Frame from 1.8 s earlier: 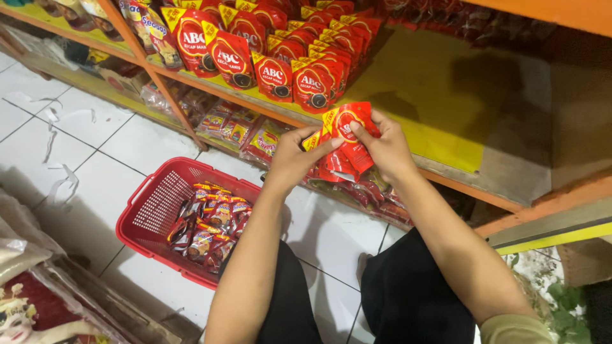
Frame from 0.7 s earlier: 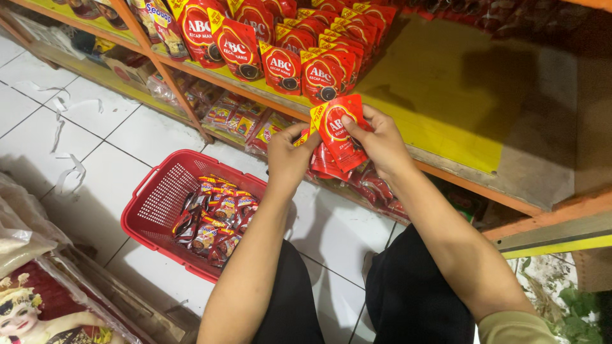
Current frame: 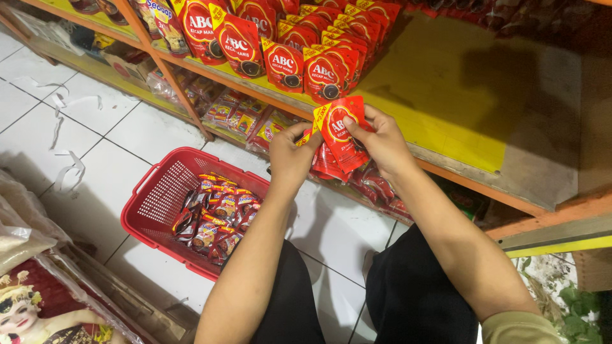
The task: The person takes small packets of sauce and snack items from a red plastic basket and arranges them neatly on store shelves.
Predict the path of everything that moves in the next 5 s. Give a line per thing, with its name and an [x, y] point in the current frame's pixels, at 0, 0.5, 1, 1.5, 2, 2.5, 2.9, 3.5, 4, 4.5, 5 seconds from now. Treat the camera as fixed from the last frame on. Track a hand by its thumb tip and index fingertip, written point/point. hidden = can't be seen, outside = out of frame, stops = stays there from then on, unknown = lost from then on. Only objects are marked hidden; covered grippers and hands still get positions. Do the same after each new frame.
red ABC soy sauce pouch: [343, 131] [344, 132] [345, 133] [350, 122] [384, 92] [390, 55] [393, 41] [393, 41] [393, 41] hidden hidden
red ABC soy sauce pouch: hidden hidden hidden [328, 152] [333, 138] [354, 123] [345, 125] [412, 59] [400, 56] [403, 38] [403, 38]
red ABC soy sauce pouch: hidden hidden hidden hidden hidden hidden hidden [333, 134] [335, 135] [332, 138] [351, 120]
left hand: [321, 133]/[322, 129] [320, 134]/[321, 129] [320, 135]/[321, 129] [316, 124]/[315, 125] [315, 122]/[312, 122] [329, 120]/[328, 123] [323, 115]/[323, 115] [319, 115]/[318, 116] [322, 119]/[320, 118] [320, 119]/[319, 116] [328, 120]/[327, 121]
right hand: [346, 120]/[341, 111] [345, 120]/[339, 111] [345, 122]/[339, 111] [357, 108]/[362, 103] [381, 95]/[396, 87] [388, 81]/[400, 72] [394, 90]/[389, 97] [403, 72]/[409, 66] [386, 82]/[412, 68] [385, 93]/[395, 81] [369, 102]/[375, 97]

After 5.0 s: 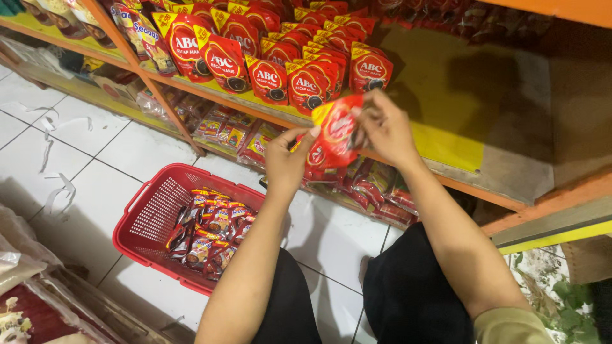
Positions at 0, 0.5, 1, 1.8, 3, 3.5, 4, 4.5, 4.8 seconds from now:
red ABC soy sauce pouch: [338, 129] [372, 80] [372, 73] [379, 58] [379, 58] [379, 58] hidden hidden hidden
red ABC soy sauce pouch: [318, 161] [325, 154] [323, 154] [345, 93] [369, 76] [372, 74] [372, 74] hidden hidden
dark red Sedaap sachet: hidden hidden hidden [306, 147] [310, 146] [350, 101] [307, 139] [262, 189] [225, 195]
left hand: [317, 129]/[316, 130] [320, 130]/[318, 132] [319, 130]/[316, 131] [301, 126]/[303, 130] [308, 129]/[307, 133] [309, 119]/[298, 101] [294, 132]/[296, 128] [181, 202]/[178, 199] [167, 228]/[166, 224]
right hand: [355, 111]/[360, 107] [364, 98]/[386, 87] [364, 94]/[387, 78] [364, 100]/[364, 102] [371, 90]/[390, 86] [354, 107]/[352, 103] [317, 140]/[313, 140] [268, 185]/[272, 192] [239, 198]/[241, 194]

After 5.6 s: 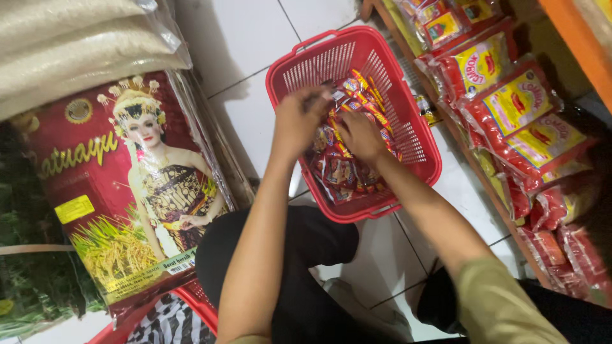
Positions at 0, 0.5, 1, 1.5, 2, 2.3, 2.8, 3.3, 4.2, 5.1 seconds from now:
red ABC soy sauce pouch: hidden hidden [301, 96] [304, 85] [318, 89] [320, 88] [324, 81] [326, 86] [324, 88] [456, 143]
red ABC soy sauce pouch: hidden hidden hidden hidden hidden hidden hidden hidden [338, 141] outside
left hand: [329, 95]/[329, 90] [304, 83]/[290, 81] [294, 79]/[293, 75] [295, 71]/[296, 62] [313, 75]/[311, 72] [313, 75]/[313, 72] [316, 71]/[318, 68] [319, 75]/[319, 69] [318, 76]/[319, 70] [459, 105]/[458, 123]
right hand: [339, 128]/[342, 118] [331, 109]/[323, 104] [329, 169]/[322, 130] [345, 170]/[342, 159] [355, 191]/[332, 155] [349, 176]/[340, 158] [332, 164]/[333, 149] [380, 174]/[362, 156] [341, 144]/[346, 125] [565, 140]/[587, 91]

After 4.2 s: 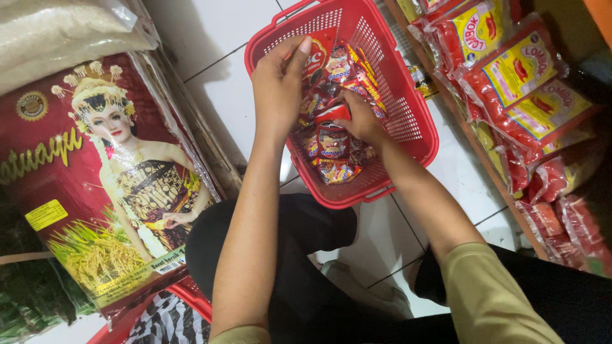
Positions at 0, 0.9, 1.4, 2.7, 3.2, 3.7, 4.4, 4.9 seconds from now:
red ABC soy sauce pouch: [315, 57] [431, 91] [542, 128] [575, 65] outside outside outside outside
red ABC soy sauce pouch: [333, 118] outside outside hidden hidden hidden hidden hidden
left hand: [306, 43]/[308, 36] [476, 71]/[472, 93] outside outside outside outside outside outside
right hand: [335, 121]/[340, 101] [604, 108]/outside outside outside outside outside outside outside

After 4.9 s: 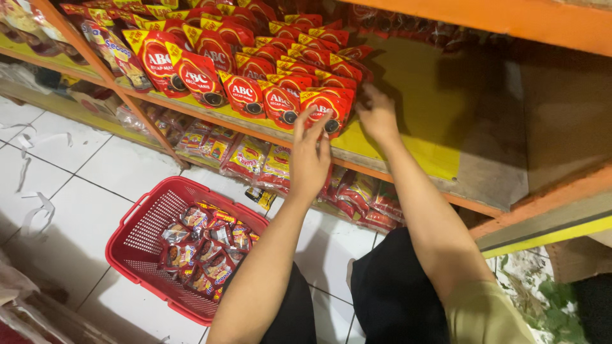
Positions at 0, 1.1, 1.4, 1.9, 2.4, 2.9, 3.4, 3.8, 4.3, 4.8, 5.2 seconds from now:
bunch of Sedaap sachets: hidden hidden hidden hidden hidden hidden hidden hidden hidden [205, 230] [198, 216]
left hand: [324, 137]/[329, 110] [323, 137]/[327, 113] [315, 147]/[320, 124] [205, 224]/[196, 210] [190, 251]/[179, 237] [198, 213]/[201, 206] [188, 224]/[190, 222] [183, 221]/[185, 219] [184, 218]/[185, 215] [186, 213]/[187, 211] [185, 212]/[176, 205]
right hand: [358, 103]/[363, 83] [368, 96]/[370, 82] [396, 89]/[409, 77] [256, 201]/[248, 191] [257, 231]/[265, 235] [251, 239]/[247, 218] [244, 223]/[240, 208] [240, 240]/[236, 224] [236, 241]/[232, 227] [249, 248]/[240, 235] [245, 219]/[233, 207]

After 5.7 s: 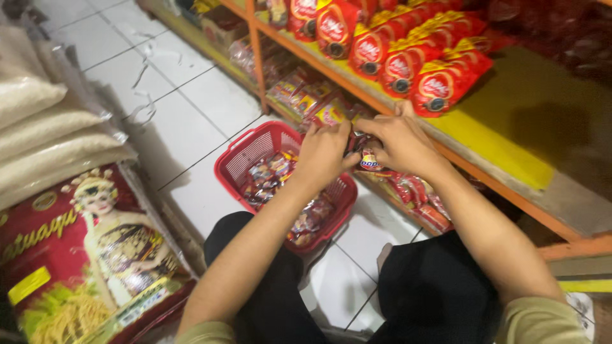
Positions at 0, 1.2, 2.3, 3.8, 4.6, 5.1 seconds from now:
dark red Sedaap sachet: [370, 156] [433, 123] [544, 114] [503, 123] [486, 80] [500, 74]
bunch of Sedaap sachets: [352, 148] [401, 137] [449, 142] [447, 168] [421, 162] [427, 154]
left hand: [358, 156]/[347, 119] [407, 118]/[404, 107] [444, 129]/[442, 119] [448, 153]/[442, 146] [413, 145]/[412, 136] [408, 136]/[415, 128]
right hand: [376, 147]/[360, 133] [432, 117]/[442, 77] [556, 107]/[578, 88] [505, 128]/[501, 129] [471, 93]/[490, 86] [477, 109]/[452, 130]

